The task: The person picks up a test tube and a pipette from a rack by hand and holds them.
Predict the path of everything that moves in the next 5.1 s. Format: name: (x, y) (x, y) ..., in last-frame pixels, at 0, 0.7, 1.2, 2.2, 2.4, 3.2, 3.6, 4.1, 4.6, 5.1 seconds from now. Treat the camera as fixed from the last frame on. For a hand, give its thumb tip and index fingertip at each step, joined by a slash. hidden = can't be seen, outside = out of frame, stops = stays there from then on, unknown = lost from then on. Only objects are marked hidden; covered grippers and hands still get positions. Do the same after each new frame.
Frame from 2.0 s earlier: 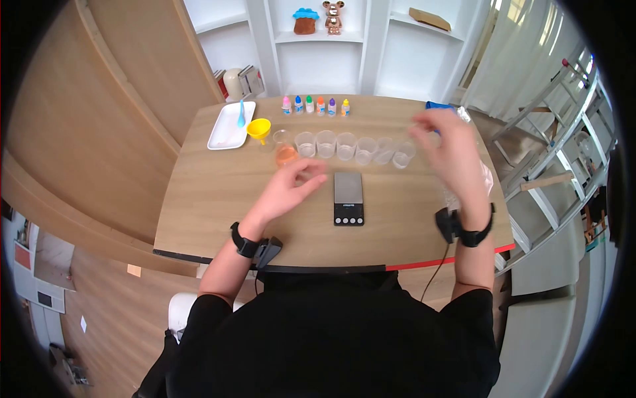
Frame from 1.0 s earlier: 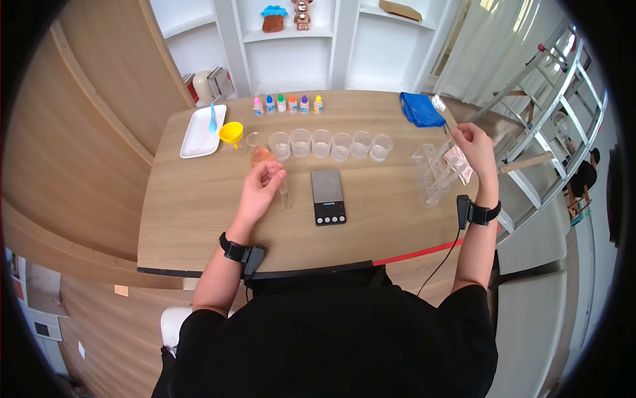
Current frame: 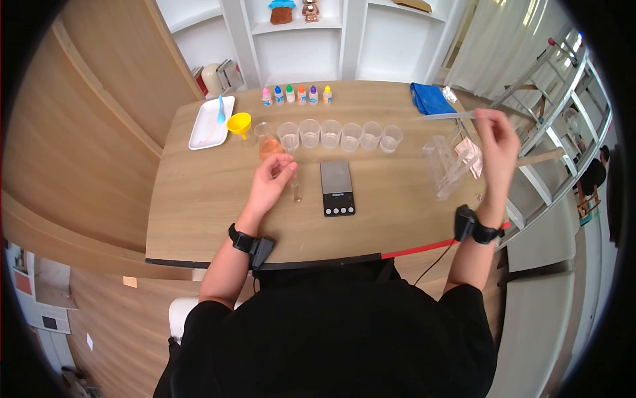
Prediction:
clear plastic pipette: (452, 115) (378, 132) (382, 134) (380, 134) (379, 134) (383, 133) (382, 133) (391, 126) (378, 117) (337, 123)
right hand: (480, 114)/(477, 113) (393, 123)/(397, 127) (397, 127)/(398, 131) (397, 127)/(397, 131) (397, 126)/(396, 130) (399, 125)/(397, 128) (398, 124)/(397, 127) (415, 123)/(410, 122) (409, 115)/(402, 116) (364, 108)/(355, 112)

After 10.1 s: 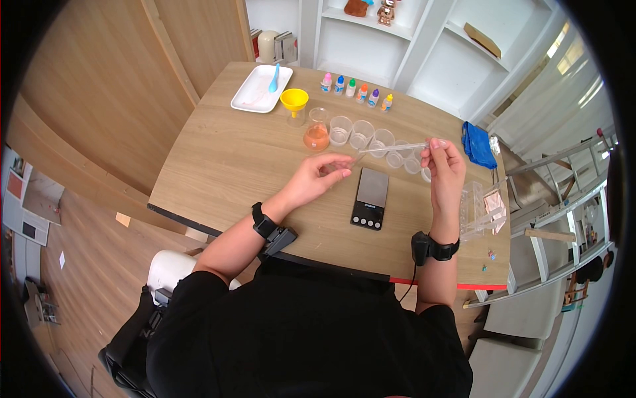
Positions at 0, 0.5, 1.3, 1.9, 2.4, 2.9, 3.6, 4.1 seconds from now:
clear plastic pipette: (399, 147) (402, 147) (459, 155) (447, 169) stops
right hand: (436, 141)/(427, 142) (440, 142)/(431, 141) (484, 160)/(479, 162) (462, 163)/(461, 168) (464, 164)/(461, 170) stops

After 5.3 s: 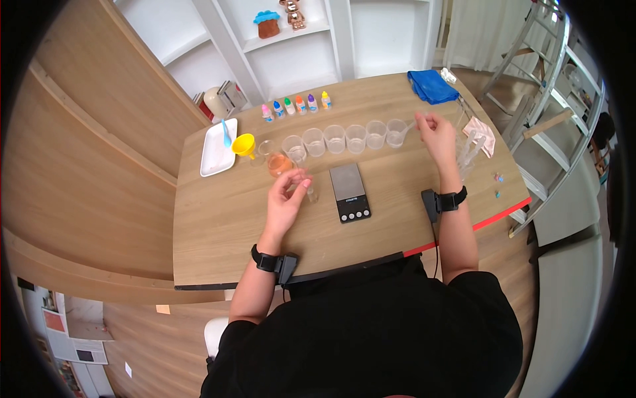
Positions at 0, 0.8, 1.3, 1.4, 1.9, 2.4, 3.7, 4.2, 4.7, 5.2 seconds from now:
clear plastic pipette: (408, 127) (407, 129) (408, 128) (408, 128) (407, 128) (413, 133) (329, 117) (321, 140) (324, 144) (325, 144)
right hand: (419, 116)/(421, 123) (417, 119)/(419, 124) (419, 119)/(420, 123) (419, 119)/(420, 124) (419, 119)/(420, 125) (431, 136)/(428, 137) (363, 111)/(354, 119) (348, 125)/(341, 137) (352, 130)/(344, 141) (355, 129)/(347, 140)

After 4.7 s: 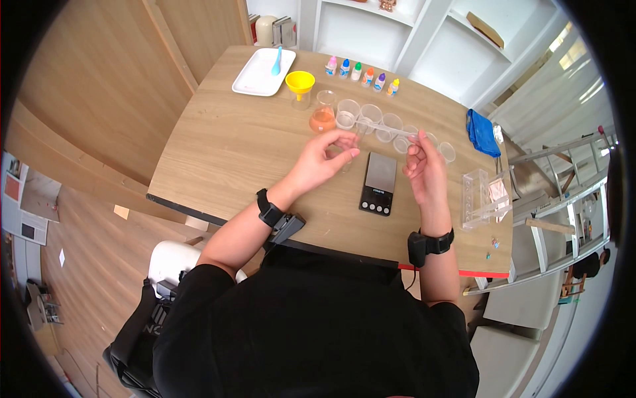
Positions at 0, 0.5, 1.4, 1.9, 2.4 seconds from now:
clear plastic pipette: (392, 129) (393, 130) (404, 127) (401, 122) (404, 120)
right hand: (426, 134)/(411, 138) (429, 135)/(415, 139) (436, 126)/(423, 132) (431, 115)/(422, 124) (430, 111)/(422, 119)

